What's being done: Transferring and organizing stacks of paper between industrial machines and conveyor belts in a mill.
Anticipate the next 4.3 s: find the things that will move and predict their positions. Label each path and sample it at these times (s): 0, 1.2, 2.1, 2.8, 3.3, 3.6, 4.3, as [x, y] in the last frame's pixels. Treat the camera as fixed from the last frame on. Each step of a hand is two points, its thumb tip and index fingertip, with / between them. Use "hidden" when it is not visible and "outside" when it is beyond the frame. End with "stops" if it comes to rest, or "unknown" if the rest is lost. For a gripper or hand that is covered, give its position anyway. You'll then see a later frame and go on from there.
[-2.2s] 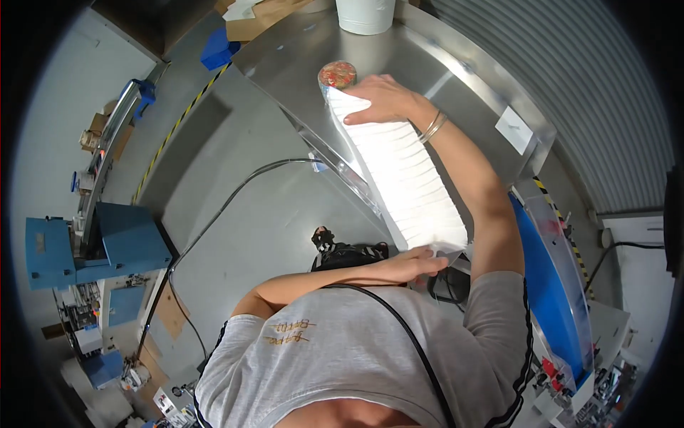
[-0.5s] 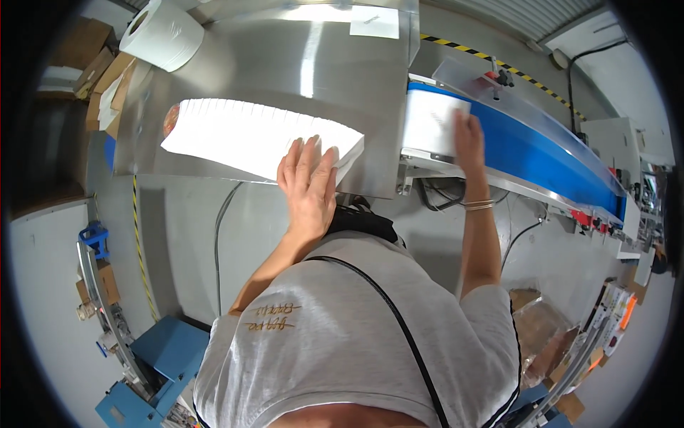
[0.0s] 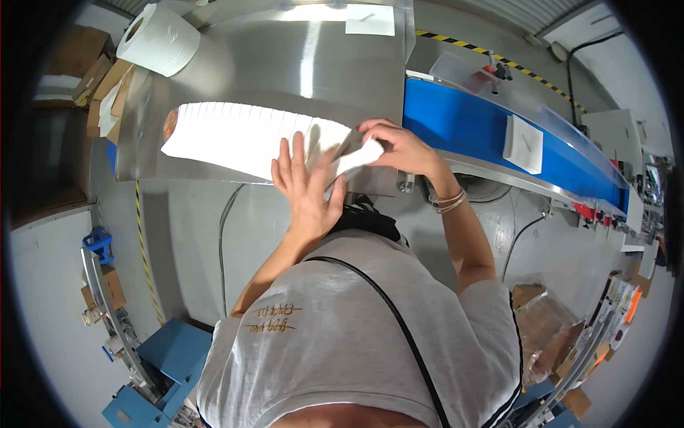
long row of white paper napkins: [254, 137] [242, 136] [237, 135] [234, 135] [231, 134] [231, 131] [226, 132]
small white napkin stack: [358, 158] [607, 190] [607, 190] [607, 190] hidden hidden hidden
small white napkin stack: hidden [311, 149] [563, 167] stops
small white napkin stack: hidden hidden [333, 147] [451, 115] stops
small white napkin stack: hidden hidden hidden hidden hidden [255, 152] [569, 150]
left hand: [334, 176]/[330, 152] [305, 166]/[313, 151] [305, 169]/[309, 149] [292, 160]/[290, 142] [296, 162]/[294, 144] [299, 161]/[292, 141] [282, 159]/[287, 144]
right hand: [371, 161]/[365, 141] [408, 136]/[413, 103] [349, 156]/[337, 126] [382, 125]/[391, 93] [329, 149]/[328, 117] [336, 150]/[333, 124] [335, 146]/[326, 113]

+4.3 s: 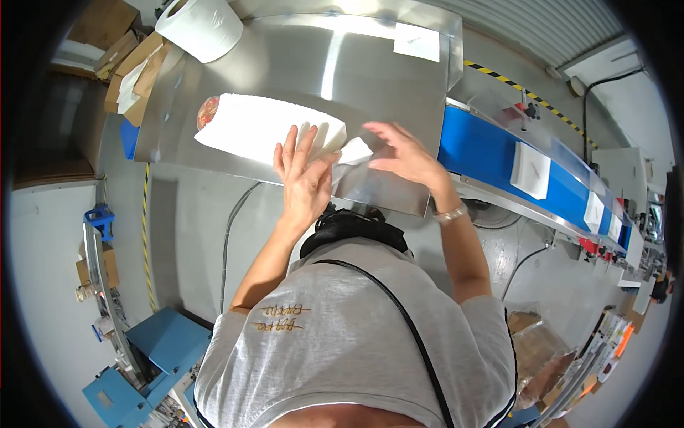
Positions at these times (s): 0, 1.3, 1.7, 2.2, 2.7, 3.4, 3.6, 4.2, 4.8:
long row of white paper napkins: [271, 129] [265, 128] [260, 124] [262, 125] [257, 126] [259, 122] [257, 126] [253, 122] [247, 119]
small white napkin stack: [354, 152] [583, 193] [583, 193] [583, 193] [583, 193] hidden hidden hidden hidden
small white napkin stack: hidden [482, 146] [615, 228] [615, 228] [615, 228] [615, 228] [615, 228] hidden hidden
small white napkin stack: hidden hidden [332, 139] [590, 209] [590, 209] [590, 209] [590, 209] [590, 209] hidden
small white napkin stack: hidden hidden hidden hidden hidden [435, 135] [472, 139] [577, 196] [577, 196]
small white napkin stack: hidden hidden hidden hidden hidden hidden hidden [397, 130] [568, 184]
left hand: [325, 166]/[333, 153] [304, 154]/[309, 139] [308, 156]/[306, 134] [299, 152]/[294, 132] [307, 152]/[299, 135] [286, 146]/[286, 130] [286, 147]/[287, 133] [274, 143]/[275, 125] [284, 147]/[285, 126]
right hand: [376, 162]/[372, 129] [483, 138]/[505, 134] [351, 156]/[345, 131] [455, 127]/[467, 113] [339, 148]/[338, 120] [460, 132]/[464, 133] [481, 135]/[505, 128] [433, 129]/[432, 130] [319, 141]/[312, 112]

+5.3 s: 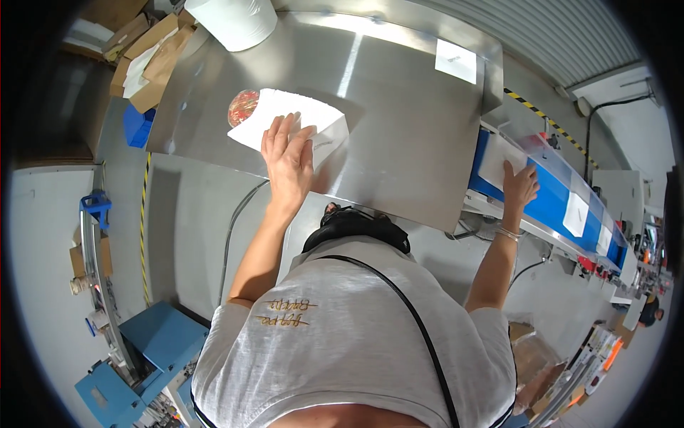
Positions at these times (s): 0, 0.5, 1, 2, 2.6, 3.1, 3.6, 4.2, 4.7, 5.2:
long row of white paper napkins: [290, 122] [287, 115] [281, 115] [273, 110] [276, 110] [265, 101] [277, 109] [256, 94] [352, 118] [448, 163]
small white napkin stack: [500, 163] [607, 233] [607, 233] [607, 233] [607, 233] hidden hidden hidden hidden hidden
small white napkin stack: hidden [352, 141] [594, 219] [594, 219] [594, 219] [594, 219] hidden hidden hidden hidden
small white napkin stack: hidden hidden hidden [308, 118] [438, 133] [603, 221] [603, 221] [603, 221] hidden hidden
small white napkin stack: hidden hidden hidden hidden hidden [314, 127] [568, 201] [568, 201] [568, 201] hidden
small white napkin stack: hidden hidden hidden hidden hidden hidden [464, 141] [532, 174] stops
small white napkin stack: hidden hidden hidden hidden hidden hidden hidden [292, 118] [543, 182] [543, 182]
small white napkin stack: hidden hidden hidden hidden hidden hidden hidden hidden [437, 145] [609, 260]
left hand: [306, 145]/[311, 130] [313, 144]/[308, 120] [298, 142]/[305, 129] [289, 140]/[296, 128] [274, 130]/[277, 114] [284, 137]/[289, 123] [264, 130]/[264, 114] [277, 129]/[269, 106] [311, 132]/[311, 119] [384, 151]/[388, 137]
right hand: [516, 163]/[533, 165] [356, 143]/[355, 129] [461, 144]/[481, 126] [414, 135]/[424, 111] [460, 153]/[467, 142] [332, 134]/[328, 102] [478, 144]/[478, 143] [310, 131]/[306, 109] [457, 140]/[461, 138] [500, 151]/[506, 152]

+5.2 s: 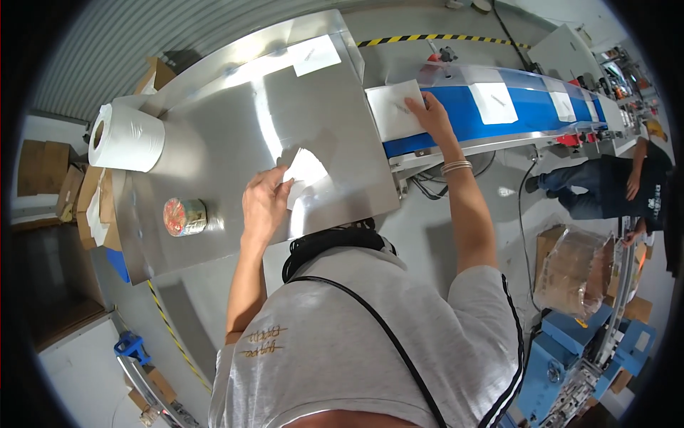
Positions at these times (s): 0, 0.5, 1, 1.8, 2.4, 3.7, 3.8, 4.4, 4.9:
long row of white paper napkins: [305, 173] [355, 174] [435, 106] [531, 130] [531, 130] [531, 130] [531, 130] hidden hidden
small white napkin stack: [395, 109] [581, 135] [581, 135] [581, 135] [581, 135] hidden hidden hidden hidden
left hand: [290, 181]/[286, 168] [332, 166]/[333, 153] [310, 175]/[305, 155] [309, 204]/[312, 198] [318, 209]/[321, 206] [319, 203]/[320, 201] [319, 203]/[320, 200] [321, 207]/[323, 204] [320, 211]/[323, 210]
right hand: [409, 101]/[417, 96] [358, 166]/[354, 144] [435, 96]/[447, 90] [392, 249]/[405, 244] [400, 317]/[412, 319] [349, 305]/[348, 310] [348, 304]/[347, 309] [353, 306]/[358, 303] [361, 305]/[359, 302]

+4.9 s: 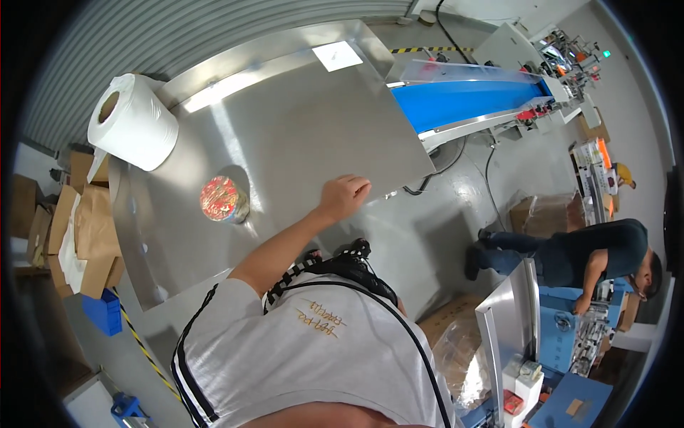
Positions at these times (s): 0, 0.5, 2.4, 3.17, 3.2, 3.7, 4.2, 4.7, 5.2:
left hand: [361, 186]/[363, 184] [349, 185]/[348, 182] [374, 211]/[377, 201] [443, 348]/[448, 344] [443, 352]/[449, 347] [481, 376]/[484, 376] [499, 382]/[503, 379] [509, 396]/[520, 391] [503, 403]/[512, 397]
right hand: [381, 298]/[377, 296] [382, 274]/[381, 274] [364, 327]/[366, 322] [327, 366]/[327, 363] [329, 366]/[329, 363] [366, 380]/[363, 377] [488, 408]/[489, 407] [509, 405]/[513, 403] [507, 407]/[511, 404]

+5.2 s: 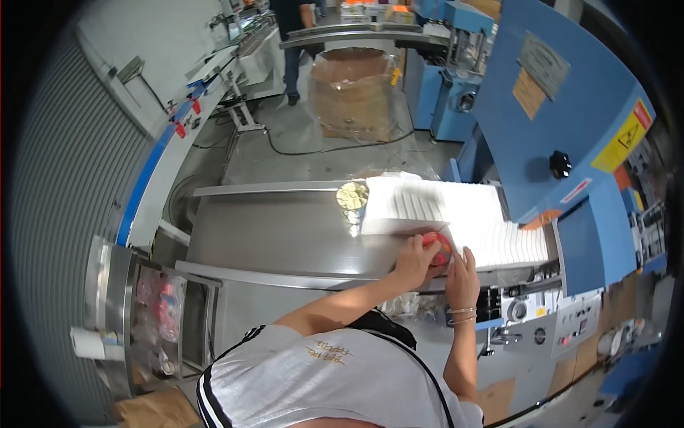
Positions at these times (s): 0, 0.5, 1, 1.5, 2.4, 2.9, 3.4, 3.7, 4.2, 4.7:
can with pale yellow patterned lid: [354, 201] [354, 201] [354, 201] [354, 201] [354, 201] [354, 201] [354, 201] [354, 201] [356, 200] [343, 222]
left hand: [440, 266]/[438, 244] [434, 263]/[437, 238] [360, 255]/[360, 243] [359, 257]/[360, 253] [357, 258]/[358, 255] [357, 259]/[359, 255] [357, 258]/[359, 255] [353, 248]/[355, 245] [353, 197]/[354, 182] [360, 212]/[362, 202]
right hand: [454, 263]/[455, 251] [459, 262]/[458, 247] [452, 270]/[451, 255] outside outside outside outside outside outside [429, 353]/[413, 335]

